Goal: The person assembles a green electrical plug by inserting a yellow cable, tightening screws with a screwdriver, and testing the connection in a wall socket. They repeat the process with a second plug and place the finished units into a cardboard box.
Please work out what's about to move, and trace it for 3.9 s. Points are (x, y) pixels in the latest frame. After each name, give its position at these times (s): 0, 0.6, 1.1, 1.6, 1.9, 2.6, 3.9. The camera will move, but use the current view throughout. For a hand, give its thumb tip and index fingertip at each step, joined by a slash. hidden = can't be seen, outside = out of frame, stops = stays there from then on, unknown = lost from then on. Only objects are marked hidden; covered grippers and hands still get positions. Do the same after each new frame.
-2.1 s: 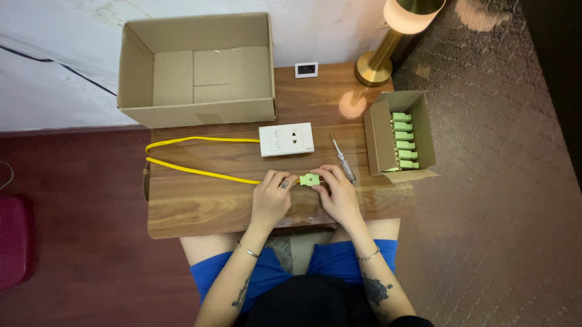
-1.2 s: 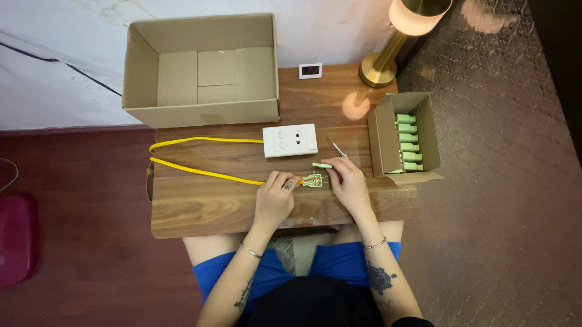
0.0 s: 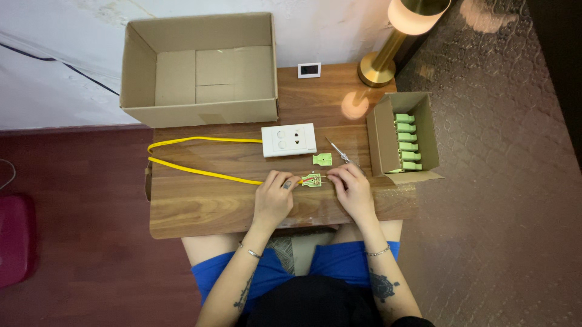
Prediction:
right hand: (328, 175)/(325, 174) (327, 175)/(326, 176) (323, 177)/(322, 177) (330, 172)/(329, 172) (325, 179)/(325, 176) (325, 181)/(324, 177) (316, 188)/(318, 175)

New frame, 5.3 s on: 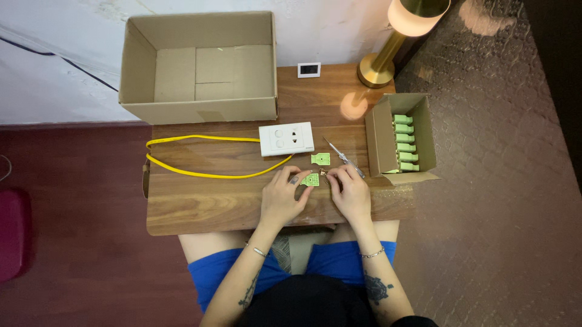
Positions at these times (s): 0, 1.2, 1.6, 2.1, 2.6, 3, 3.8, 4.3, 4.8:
right hand: (327, 176)/(327, 176) (319, 182)/(319, 181) (329, 171)/(328, 169) (323, 176)/(323, 175) (322, 177)/(321, 176) (327, 172)/(322, 169) (326, 170)/(324, 169) (326, 167)/(323, 160) (324, 166)/(328, 154)

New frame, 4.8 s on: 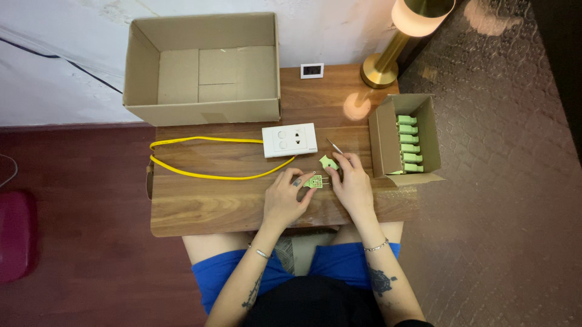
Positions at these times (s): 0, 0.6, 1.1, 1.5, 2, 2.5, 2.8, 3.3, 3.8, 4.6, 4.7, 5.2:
green plug cover: (328, 163) (328, 165) (319, 172) (313, 181) (312, 182) (313, 182) stops
left hand: (310, 190)/(310, 177) (308, 191)/(309, 177) (304, 192)/(307, 166) (300, 194)/(307, 169) (304, 192)/(307, 174) (307, 187)/(304, 183) (309, 193)/(305, 185) (305, 176)/(305, 175) (311, 174)/(307, 172) (309, 188)/(305, 186) (310, 189)/(306, 185) (309, 195)/(308, 189)
right hand: (327, 167)/(331, 155) (324, 172)/(329, 159) (319, 180)/(317, 164) (313, 189)/(311, 175) (311, 189)/(310, 175) (314, 188)/(313, 179) (318, 191)/(319, 187) (315, 192)/(317, 189) (316, 192)/(318, 189) (315, 191)/(319, 184) stops

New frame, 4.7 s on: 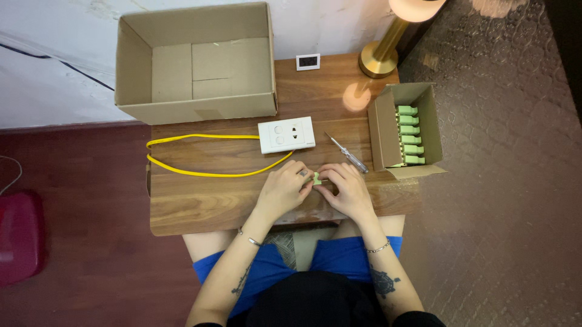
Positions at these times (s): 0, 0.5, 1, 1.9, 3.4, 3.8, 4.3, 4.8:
green plug cover: (316, 180) (314, 180) (314, 181) (316, 166) stops
green plug base: (316, 178) (314, 178) (314, 178) (317, 165) stops
left hand: (308, 184)/(305, 180) (308, 190)/(307, 184) (300, 185)/(305, 181) (314, 175)/(311, 166) stops
right hand: (315, 186)/(317, 178) (316, 186)/(317, 179) (314, 186)/(316, 177) (329, 179)/(329, 177) (317, 169)/(321, 169) stops

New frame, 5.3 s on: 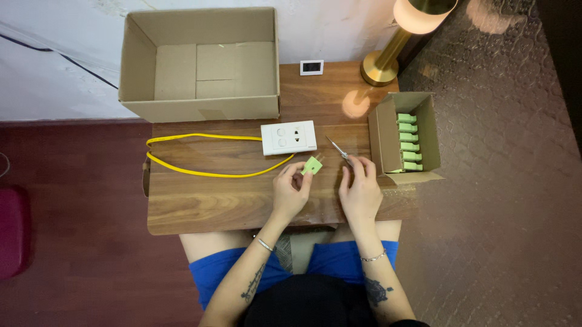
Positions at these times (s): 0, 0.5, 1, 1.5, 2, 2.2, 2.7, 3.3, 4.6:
clear-handled screwdriver: (346, 157) (346, 171) (336, 183) stops
right hand: (342, 169)/(346, 159) (347, 180)/(349, 173) (342, 194)/(339, 184) (342, 193)/(337, 186) (333, 190)/(343, 188) (336, 189)/(339, 180) (334, 184)/(338, 183) (338, 188)/(337, 188) (333, 187)/(338, 189)

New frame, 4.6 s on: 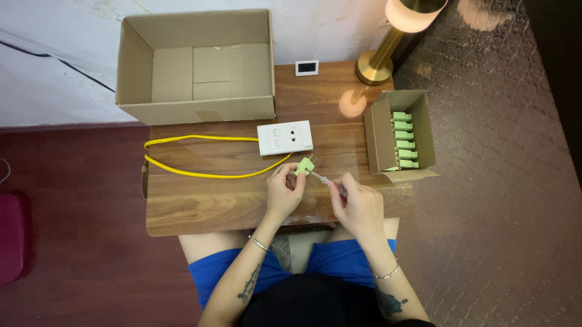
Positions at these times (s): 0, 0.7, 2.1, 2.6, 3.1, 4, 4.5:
clear-handled screwdriver: (327, 182) (329, 182) (326, 173) stops
right hand: (329, 187)/(334, 188) (332, 187)/(334, 188) (323, 178)/(327, 175) (325, 171)/(330, 172) (329, 176)/(329, 172) stops

